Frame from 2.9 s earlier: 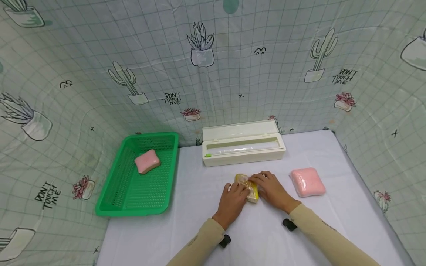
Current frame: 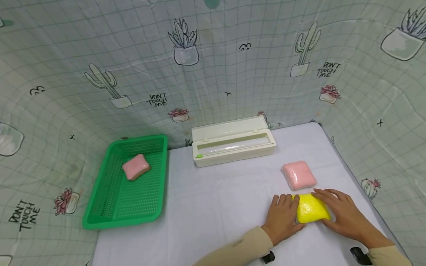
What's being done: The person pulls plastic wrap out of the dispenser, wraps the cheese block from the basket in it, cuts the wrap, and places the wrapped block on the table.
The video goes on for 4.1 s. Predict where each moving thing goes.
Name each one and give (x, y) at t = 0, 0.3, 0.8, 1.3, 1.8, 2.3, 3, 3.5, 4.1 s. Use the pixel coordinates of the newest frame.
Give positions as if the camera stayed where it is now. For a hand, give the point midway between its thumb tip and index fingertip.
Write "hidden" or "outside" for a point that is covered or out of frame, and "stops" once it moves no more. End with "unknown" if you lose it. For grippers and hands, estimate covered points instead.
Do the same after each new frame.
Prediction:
left hand: (302, 209) (308, 210) (298, 203) (237, 169) (211, 161) (210, 156) (210, 154) (206, 152) (205, 150)
right hand: (315, 206) (321, 205) (318, 202) (291, 185) (265, 160) (259, 146) (258, 146) (259, 142) (259, 139)

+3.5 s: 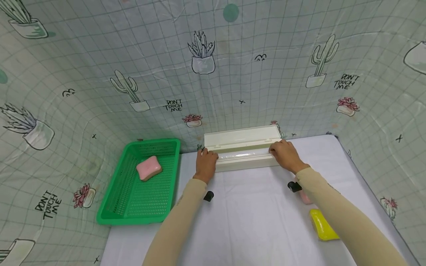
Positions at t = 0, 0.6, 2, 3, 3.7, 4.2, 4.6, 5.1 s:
clear plastic wrap sheet: (244, 154) (243, 154) (242, 149) (241, 141) (241, 134) (241, 130) (241, 127) (242, 123)
left hand: (217, 158) (216, 156) (210, 146) (204, 132) (201, 121) (198, 112) (197, 106) (194, 99)
right hand: (271, 151) (271, 148) (275, 136) (278, 121) (281, 107) (282, 98) (284, 91) (287, 83)

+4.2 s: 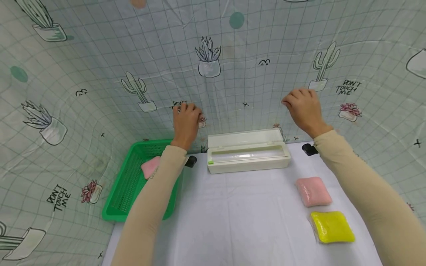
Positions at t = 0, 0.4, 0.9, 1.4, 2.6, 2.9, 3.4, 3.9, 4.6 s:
clear plastic wrap sheet: (244, 132) (244, 128) (245, 125) (245, 121) (247, 134) (253, 164) (258, 203) stops
left hand: (203, 113) (202, 107) (199, 101) (197, 94) (193, 127) (204, 181) (218, 248) (225, 256) (226, 259)
right hand: (284, 101) (286, 95) (289, 87) (291, 80) (304, 111) (314, 169) (316, 245) (309, 250) (308, 253)

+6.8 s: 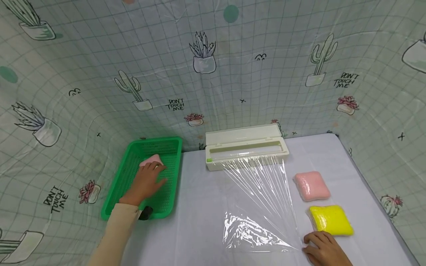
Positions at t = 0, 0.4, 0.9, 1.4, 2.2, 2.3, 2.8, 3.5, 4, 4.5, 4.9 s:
pink cheese block: (152, 163) (154, 164) (154, 164) (155, 165) (156, 164) (155, 165) (154, 169) (153, 165) (160, 158) (184, 164) (219, 185)
left hand: (169, 174) (161, 164) (161, 160) (162, 160) (157, 168) (158, 167) (154, 168) (153, 164) (161, 158) (183, 165) (216, 184)

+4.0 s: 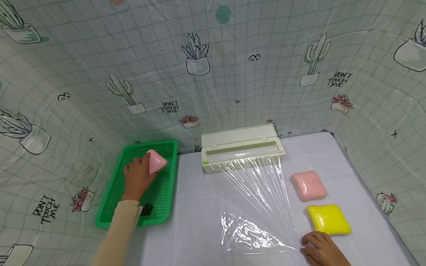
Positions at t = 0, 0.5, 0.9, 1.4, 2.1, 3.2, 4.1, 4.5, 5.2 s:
pink cheese block: (155, 162) (180, 167) (216, 187) (242, 205) (260, 219) (259, 221) (255, 220) stops
left hand: (156, 162) (179, 168) (213, 186) (240, 204) (258, 216) (259, 220) (225, 241) (225, 228) (225, 224)
right hand: (303, 252) (303, 253) (299, 251) (303, 252) (303, 253) (300, 253) (301, 243) (300, 224) (294, 216)

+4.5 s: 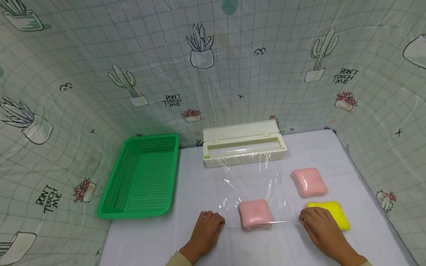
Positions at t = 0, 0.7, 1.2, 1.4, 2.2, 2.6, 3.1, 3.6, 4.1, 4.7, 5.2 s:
pink cheese block: (256, 214) (256, 214) (254, 213) (254, 212) (254, 210) (253, 203) (250, 196) (247, 190) (246, 185) (245, 178) (244, 177)
clear plastic wrap sheet: (253, 193) (253, 194) (252, 193) (252, 192) (250, 187) (249, 184) (247, 180) (247, 179) (246, 178) stops
left hand: (225, 222) (225, 218) (251, 225) (252, 222) (249, 215) (247, 204) (244, 193) (241, 181) (244, 184) (241, 179) (240, 175)
right hand: (301, 220) (294, 212) (268, 220) (263, 219) (262, 212) (259, 201) (257, 189) (252, 186) (252, 181) (251, 176) (250, 176)

